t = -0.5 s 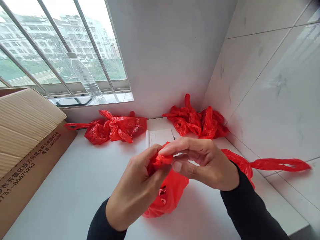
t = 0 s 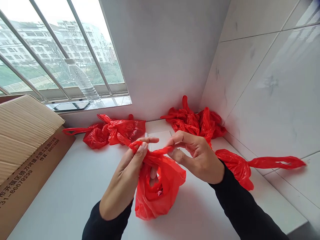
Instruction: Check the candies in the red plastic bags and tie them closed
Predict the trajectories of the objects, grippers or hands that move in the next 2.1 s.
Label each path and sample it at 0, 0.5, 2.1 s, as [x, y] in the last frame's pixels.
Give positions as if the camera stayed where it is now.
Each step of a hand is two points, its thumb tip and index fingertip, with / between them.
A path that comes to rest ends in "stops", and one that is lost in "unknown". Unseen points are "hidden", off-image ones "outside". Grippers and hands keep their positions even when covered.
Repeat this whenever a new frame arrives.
red plastic bag of candies: [159, 187] [153, 180] [138, 156]
left hand: [150, 145]/[156, 143] [154, 162]/[148, 166] [82, 143]/[87, 154]
right hand: [169, 157]/[165, 154] [160, 157]/[150, 143] [173, 140]/[184, 148]

